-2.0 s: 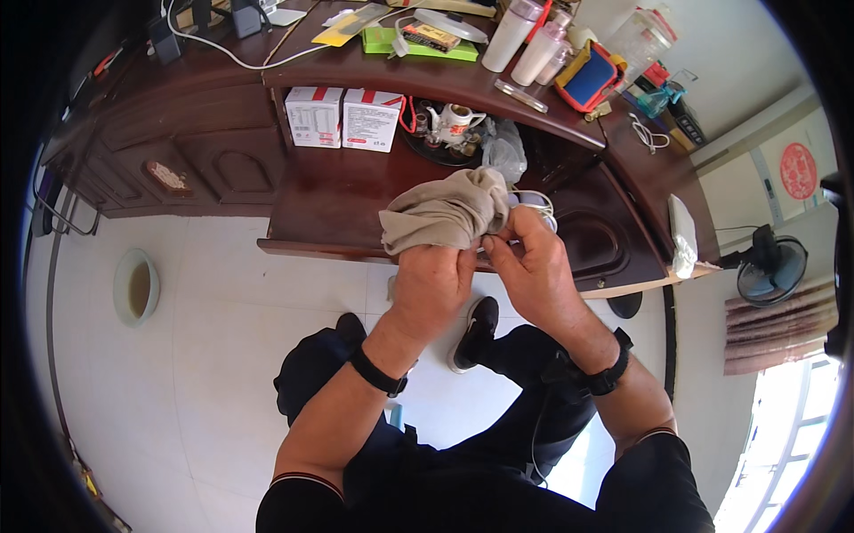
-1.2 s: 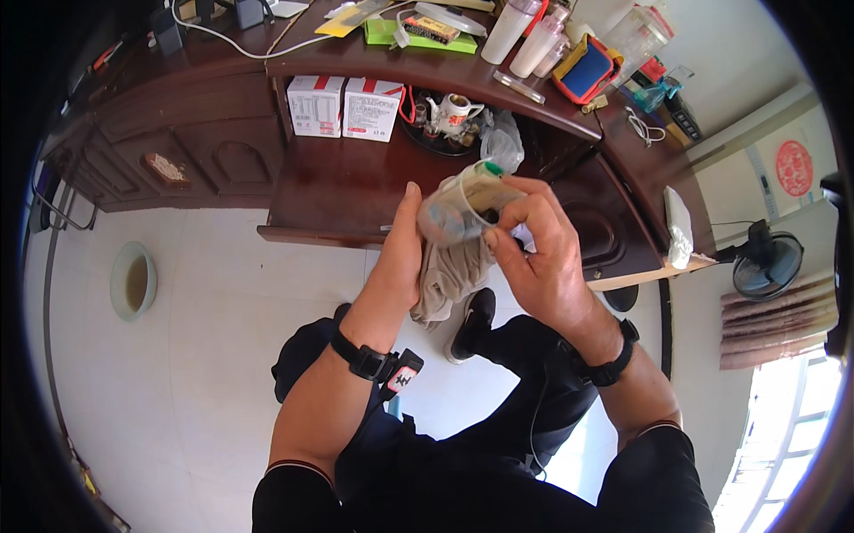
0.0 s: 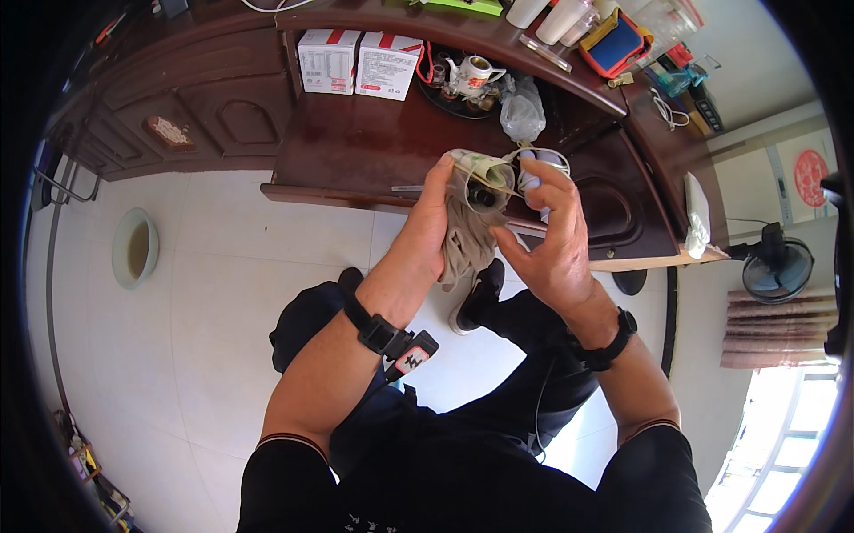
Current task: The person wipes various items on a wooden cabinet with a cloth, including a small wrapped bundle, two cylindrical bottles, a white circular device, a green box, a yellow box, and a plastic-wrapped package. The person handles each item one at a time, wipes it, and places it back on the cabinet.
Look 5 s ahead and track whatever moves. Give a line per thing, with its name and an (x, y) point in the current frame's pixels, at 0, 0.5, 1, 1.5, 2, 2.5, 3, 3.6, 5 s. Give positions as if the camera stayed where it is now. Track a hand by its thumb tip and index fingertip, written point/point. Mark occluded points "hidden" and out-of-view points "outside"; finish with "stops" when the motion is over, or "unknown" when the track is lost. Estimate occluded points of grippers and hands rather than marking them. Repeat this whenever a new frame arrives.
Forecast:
beige cloth: (466, 245) (466, 257) (484, 186) (477, 256) (468, 255) (481, 166) (472, 248) (513, 239) (499, 231)
clear plastic cup stuffed with papers: (480, 184) (494, 191) (535, 196) (518, 196) (494, 197) (503, 197) (498, 173) (503, 178) (488, 191)
left hand: (445, 155)/(492, 171) (473, 175)/(492, 195) (501, 211)/(505, 189) (462, 173)/(502, 181) (446, 175)/(484, 180) (511, 213)/(481, 163) (460, 163)/(486, 171) (502, 201)/(488, 164) (490, 226)/(467, 172)
right hand: (498, 228)/(520, 185) (502, 216)/(507, 163) (521, 203)/(538, 168) (533, 201)/(546, 157) (491, 223)/(519, 178) (520, 177)/(524, 181) (528, 222)/(522, 192) (550, 207)/(541, 193) (500, 248)/(511, 218)

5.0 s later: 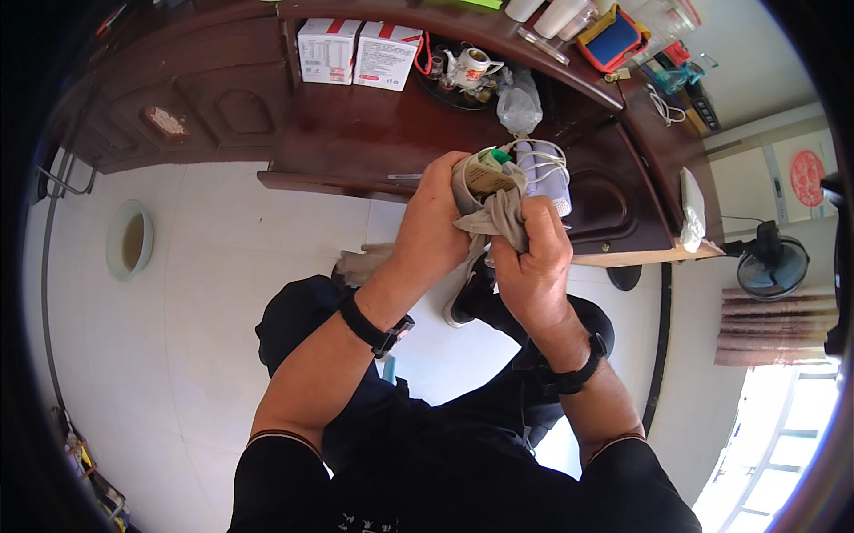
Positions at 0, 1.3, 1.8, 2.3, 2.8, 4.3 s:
beige cloth: (496, 217) (498, 221) (488, 240) (477, 224) (476, 214) (464, 212)
clear plastic cup stuffed with papers: (486, 179) (489, 175) (478, 183) (462, 176) (465, 172) (450, 164)
left hand: (487, 213)/(465, 160) (484, 217)/(470, 149) (442, 160)/(488, 171) (427, 152)/(461, 158) (427, 156)/(457, 158) (405, 145)/(452, 154)
right hand: (497, 234)/(509, 203) (512, 225)/(510, 186) (501, 233)/(502, 207) (508, 226)/(504, 180) (497, 221)/(491, 186) (473, 213)/(461, 182)

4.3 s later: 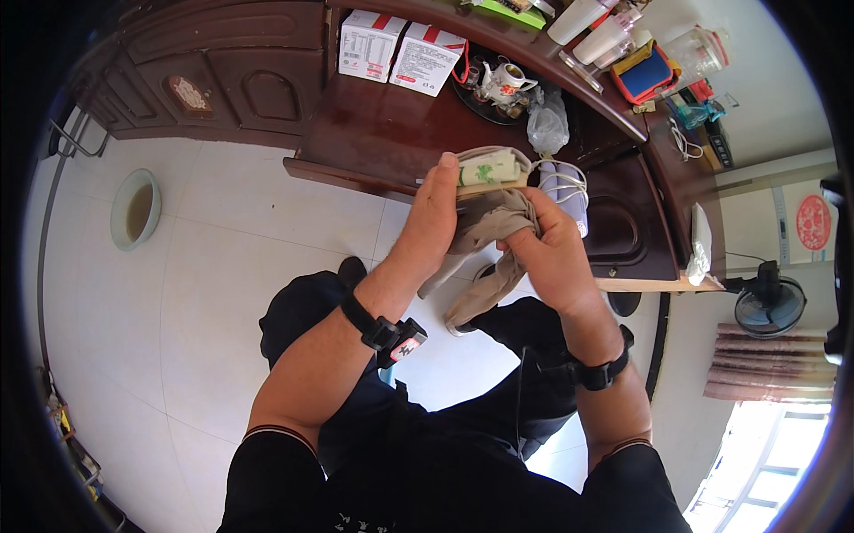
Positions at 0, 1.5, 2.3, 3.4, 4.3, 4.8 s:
beige cloth: (494, 227) (533, 186) (552, 193) (500, 256) (499, 264) (507, 262)
clear plastic cup stuffed with papers: (484, 177) (468, 165) (500, 213) (494, 204) (603, 157) (576, 148)
left hand: (445, 152)/(486, 168) (425, 142)/(476, 160) (470, 175)/(519, 204) (457, 173)/(512, 189) (507, 223)/(520, 242) (520, 242)/(521, 258)
right hand: (504, 229)/(496, 197) (578, 192)/(575, 171) (571, 184)/(536, 169) (547, 257)/(557, 225) (610, 169)/(611, 167) (580, 158)/(584, 151)

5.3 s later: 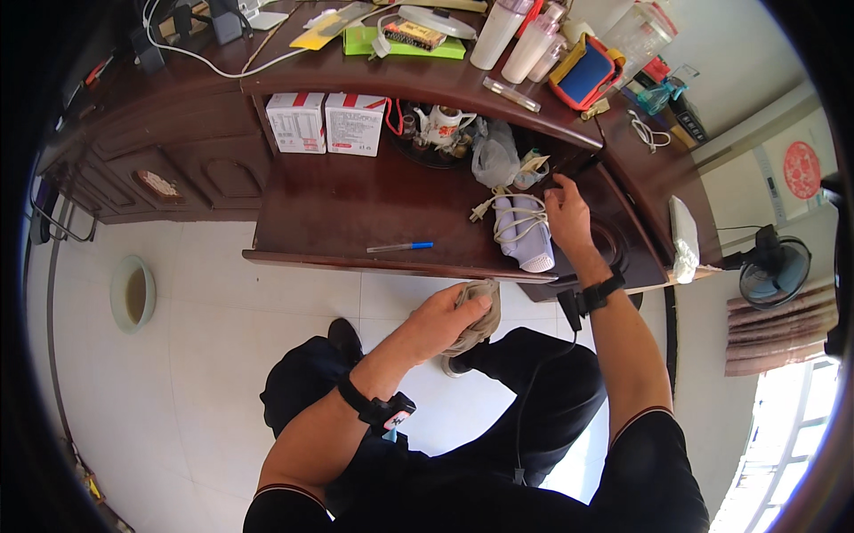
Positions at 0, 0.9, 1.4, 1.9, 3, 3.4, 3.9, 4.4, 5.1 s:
beige cloth: (478, 314) (475, 290) (463, 288) (467, 283) (452, 258) (445, 256) (450, 263) (447, 256) (441, 250)
left hand: (487, 298)/(494, 304) (483, 284)/(483, 284) (470, 276)/(472, 277) (470, 276)/(470, 275) (461, 274)/(454, 252) (450, 271)/(444, 255) (454, 279)/(451, 260) (453, 272)/(447, 255) (446, 272)/(436, 257)
right hand: (548, 193)/(555, 177) (539, 196)/(540, 186) (562, 194)/(563, 184) (551, 207)/(563, 191) (474, 257)/(468, 250) (511, 228)/(506, 216) (556, 152)/(560, 141) (549, 35)/(562, 13) (501, 13)/outside

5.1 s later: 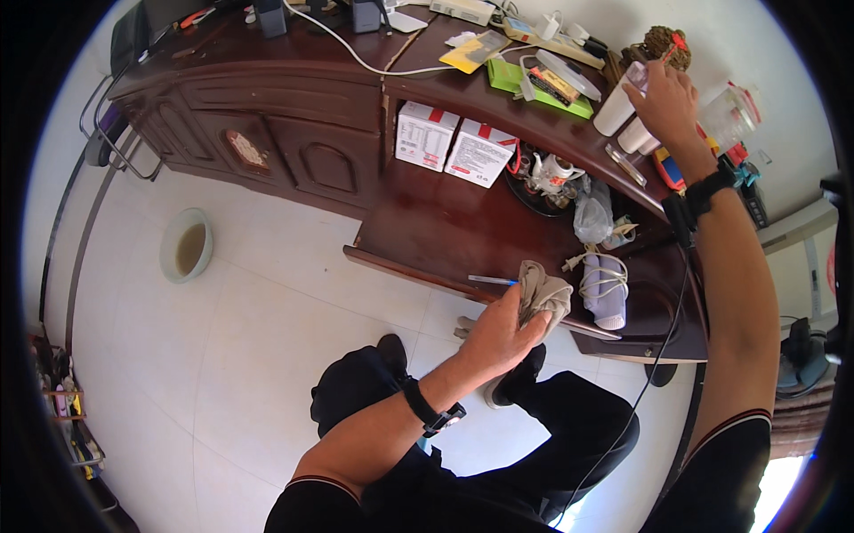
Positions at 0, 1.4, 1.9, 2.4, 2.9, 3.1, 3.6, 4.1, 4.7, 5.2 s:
beige cloth: (542, 294) (491, 302) (476, 247) (539, 294) (497, 271) (498, 275) (491, 272) (505, 274) (522, 293) (551, 339)
white bottle with wide pink cap: (619, 103) (538, 314) (525, 324) (547, 287) (521, 337) (521, 340) (518, 327) (528, 305) (562, 261) (555, 256)
left hand: (545, 315)/(534, 299) (482, 259)/(500, 261) (480, 250)/(485, 230) (536, 315)/(537, 290) (489, 263)/(506, 248) (489, 262)/(515, 257) (490, 264)/(501, 252) (507, 282)/(512, 273) (523, 300)/(521, 299) (551, 354)/(536, 346)
right hand: (630, 84)/(650, 69) (559, 340)/(567, 311) (542, 342)/(514, 345) (560, 304)/(533, 306) (539, 351)/(504, 348) (544, 351)/(498, 347) (527, 342)/(512, 338) (524, 302)/(508, 303) (544, 269)/(569, 273) (537, 270)/(568, 267)

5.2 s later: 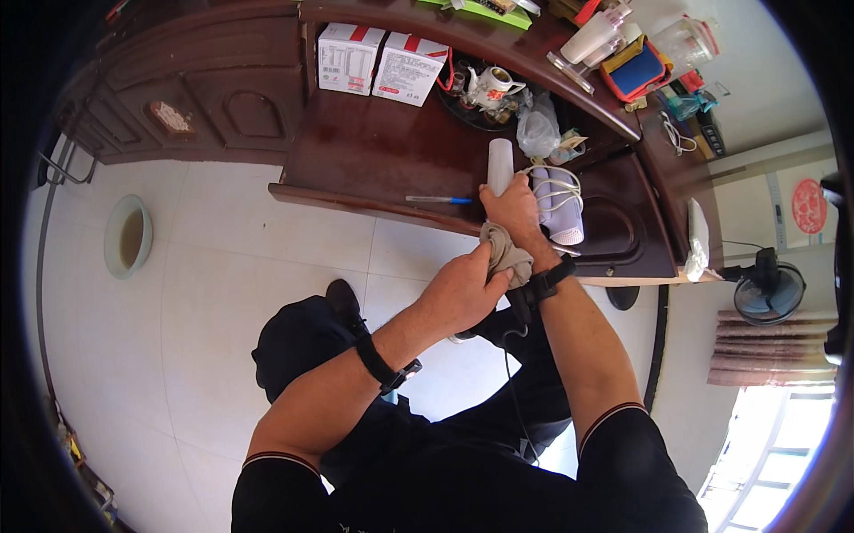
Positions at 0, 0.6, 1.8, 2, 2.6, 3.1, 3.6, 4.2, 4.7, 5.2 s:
beige cloth: (506, 256) (506, 268) (486, 298) (486, 300) (487, 299) (487, 292) (486, 293) (485, 288) (475, 234) (436, 214)
white bottle with pink pump top: (592, 36) (592, 36) (592, 36) (592, 36) (592, 36) (592, 36) (588, 36) (591, 37) (613, 39) (512, 211)
left hand: (508, 272)/(490, 266) (507, 286)/(488, 277) (479, 316)/(464, 305) (480, 315)/(465, 305) (482, 315)/(465, 305) (482, 313)/(465, 302) (481, 311)/(465, 300) (480, 306)/(463, 297) (475, 230)/(474, 226) (428, 186)/(450, 182)
right hand: (482, 189)/(516, 184) (491, 189)/(519, 172) (508, 181)/(499, 176) (556, 160)/(551, 150) (615, 61)/(634, 41) (599, 10)/outside (593, 11)/outside (594, 24)/(622, 1) (623, 35)/(667, 14) (539, 219)/(582, 172)

